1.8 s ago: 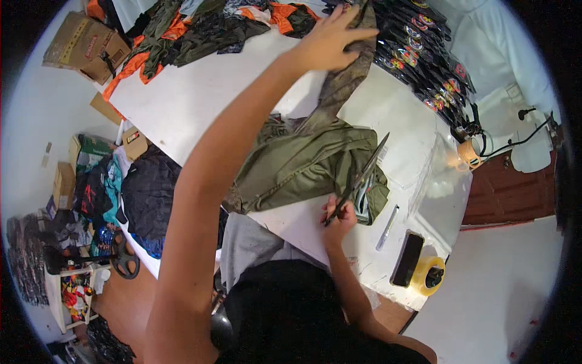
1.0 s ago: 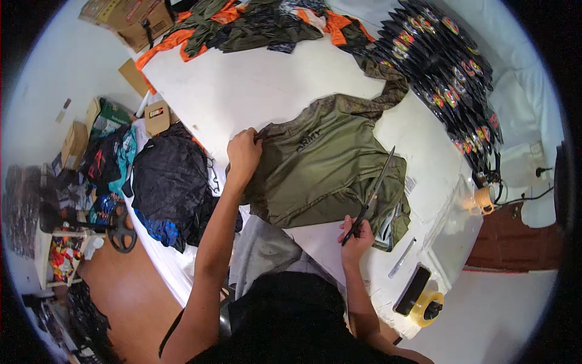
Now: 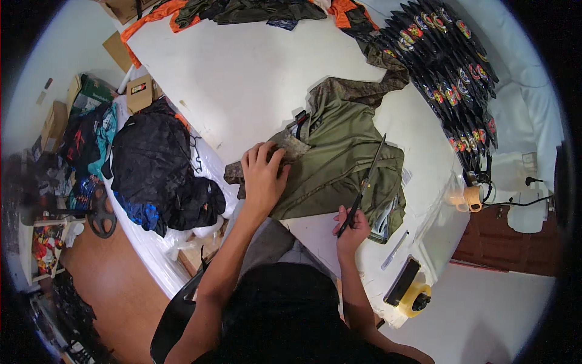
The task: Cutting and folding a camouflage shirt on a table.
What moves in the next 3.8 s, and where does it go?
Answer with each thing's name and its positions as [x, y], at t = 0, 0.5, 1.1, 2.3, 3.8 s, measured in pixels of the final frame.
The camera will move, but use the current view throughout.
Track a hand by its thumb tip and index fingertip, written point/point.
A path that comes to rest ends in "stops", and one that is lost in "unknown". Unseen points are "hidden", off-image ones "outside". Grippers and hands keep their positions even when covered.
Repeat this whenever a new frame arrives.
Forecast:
olive green shirt with camouflage sleeves: [335, 159] [334, 161] [332, 166] [328, 182] [348, 176]
large black-handled scissors: [362, 191] [360, 192] [361, 196] [350, 199] [376, 178]
left hand: [285, 168]/[283, 152] [304, 157]/[302, 134] [278, 137]/[291, 135] [293, 160]/[326, 164] [317, 164]/[327, 166]
right hand: [342, 208]/[344, 213] [342, 210]/[344, 215] [341, 214]/[343, 219] [323, 239]/[330, 240] [338, 215]/[354, 217]

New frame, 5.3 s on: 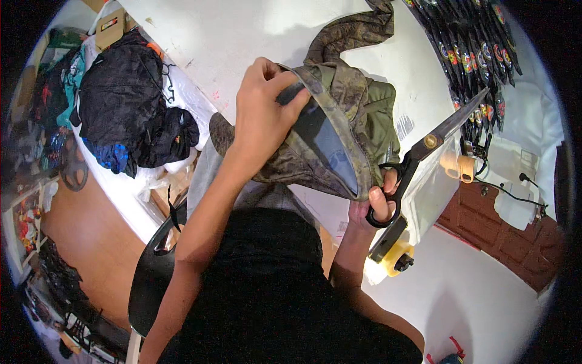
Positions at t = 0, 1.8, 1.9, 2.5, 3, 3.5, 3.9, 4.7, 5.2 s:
olive green shirt with camouflage sleeves: [346, 118] [336, 125] [340, 118] [356, 121] [356, 123] [358, 125] [353, 123] [348, 123] [344, 122]
large black-handled scissors: [426, 146] [425, 136] [424, 136] [439, 143] [451, 152] [445, 148] [441, 138] [348, 226] [344, 228]
left hand: [302, 95]/[296, 80] [353, 140]/[324, 157] [351, 133]/[322, 152] [358, 138]/[366, 166] [357, 142]/[363, 160] [345, 170]/[361, 173] [351, 171]/[347, 168] [329, 132]/[330, 131] [325, 133]/[326, 130]
right hand: [373, 193]/[386, 187] [407, 169]/[402, 175] [403, 166]/[402, 172] [364, 173]/[389, 182] [391, 176]/[406, 183] [384, 176]/[399, 183] [379, 173]/[395, 180] [365, 284]/[350, 270] [361, 284]/[347, 270]

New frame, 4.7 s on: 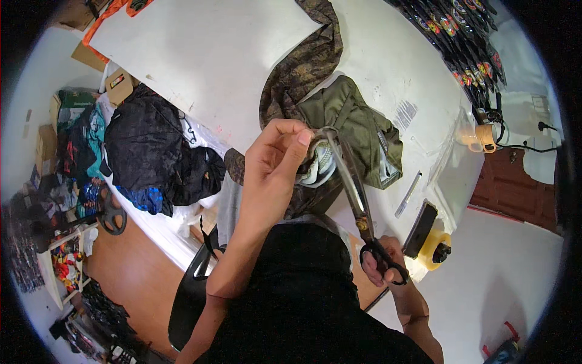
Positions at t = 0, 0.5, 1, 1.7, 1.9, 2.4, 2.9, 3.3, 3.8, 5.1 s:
olive green shirt with camouflage sleeves: [327, 123] [323, 123] [323, 121] [325, 141] [327, 128] [343, 130] [334, 147] [330, 131] [324, 139] [321, 144]
large black-handled scissors: [363, 223] [360, 225] [358, 224] [384, 173] [393, 169] [389, 143] [393, 127] [401, 133] [415, 154] [418, 152]
left hand: [307, 135]/[309, 134] [304, 137]/[306, 134] [300, 141]/[303, 138] [264, 107]/[254, 83] [348, 171]/[348, 153] [340, 155]/[336, 155] [351, 137]/[352, 127] [320, 191]/[313, 174] [304, 177]/[299, 159] [298, 218]/[283, 150]
right hand: [387, 279]/[375, 268] [384, 279]/[372, 268] [376, 272]/[375, 270] [365, 212]/[369, 220] [370, 200]/[373, 211] [350, 169]/[356, 166] [351, 171]/[366, 173] [366, 185]/[381, 180] [356, 203]/[377, 201] [379, 173]/[391, 185]

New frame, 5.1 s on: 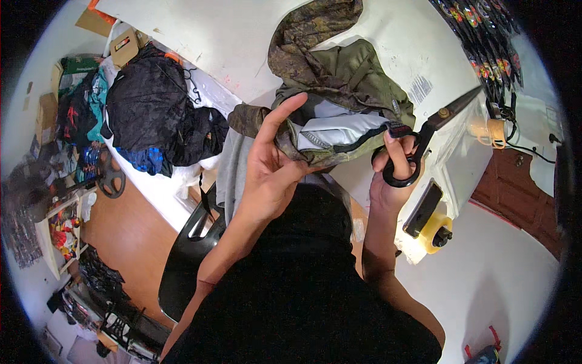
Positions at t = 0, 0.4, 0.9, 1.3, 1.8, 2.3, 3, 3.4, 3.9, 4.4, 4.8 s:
olive green shirt with camouflage sleeves: [336, 96] [334, 98] [332, 96] [330, 94] [327, 95] [333, 89] [337, 101] [332, 98] [335, 89] [327, 87] [326, 86]
large black-handled scissors: [435, 121] [415, 150] [375, 188] [375, 189] [374, 189] [403, 116] [437, 118] [433, 111] stops
left hand: [306, 171]/[296, 98] [306, 144]/[281, 69] [307, 113]/[270, 33] [307, 114]/[280, 36] [305, 119]/[266, 41] [314, 163]/[324, 93] [291, 166]/[291, 149] [284, 145]/[276, 139] [289, 143]/[268, 150] [245, 109]/[245, 120] outside
right hand: [394, 137]/[405, 151] [407, 219]/[391, 206] [397, 251]/[386, 233] [407, 248]/[388, 232] [405, 248]/[389, 233] [410, 169]/[386, 173] [396, 155]/[409, 170] [402, 141]/[403, 157] [416, 122]/[425, 126] [373, 115]/[383, 105] [449, 72]/[447, 68]

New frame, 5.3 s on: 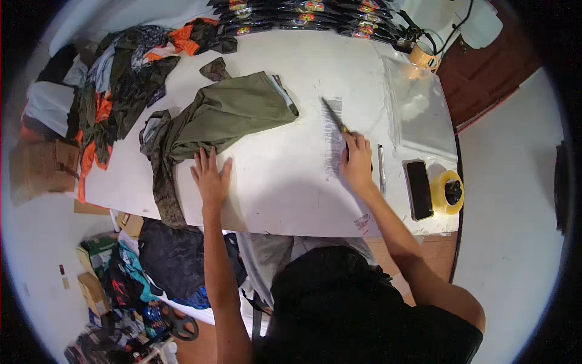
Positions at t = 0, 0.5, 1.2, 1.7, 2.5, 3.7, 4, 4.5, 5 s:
olive green shirt with camouflage sleeves: [218, 114] [218, 114] [218, 114] [216, 125] [238, 147] [179, 128] [232, 156] stops
large black-handled scissors: [342, 127] [311, 201] [378, 170] [387, 191] stops
left hand: [230, 161]/[211, 148] [224, 165]/[210, 155] [230, 162]/[217, 152] [227, 164]/[214, 155] [216, 166]/[206, 160] [74, 162]/[74, 156] [153, 198]/[149, 186] [147, 201]/[142, 192] [149, 206]/[150, 199]
right hand: [347, 154]/[346, 135] [327, 205]/[330, 186] [376, 193]/[380, 176] [292, 113]/[297, 111] [331, 155]/[321, 139] [378, 44]/[359, 28] [328, 141]/[324, 129] [257, 104]/[262, 104] [285, 150]/[288, 139]

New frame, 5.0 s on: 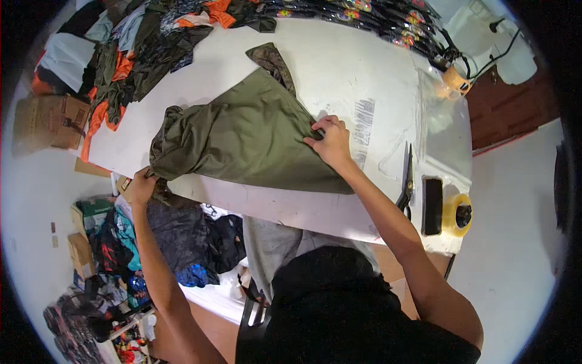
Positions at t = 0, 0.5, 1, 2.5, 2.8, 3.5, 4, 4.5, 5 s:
olive green shirt with camouflage sleeves: [250, 136] [238, 139] [247, 135] [243, 27] outside [260, 104] [265, 136] [257, 136] [279, 134]
left hand: [157, 174]/[158, 168] [166, 171]/[161, 161] [160, 183]/[159, 176] [60, 69]/[61, 71] unknown
right hand: [310, 140]/[315, 129] [286, 108]/[286, 95] [273, 74]/[265, 70] outside unknown

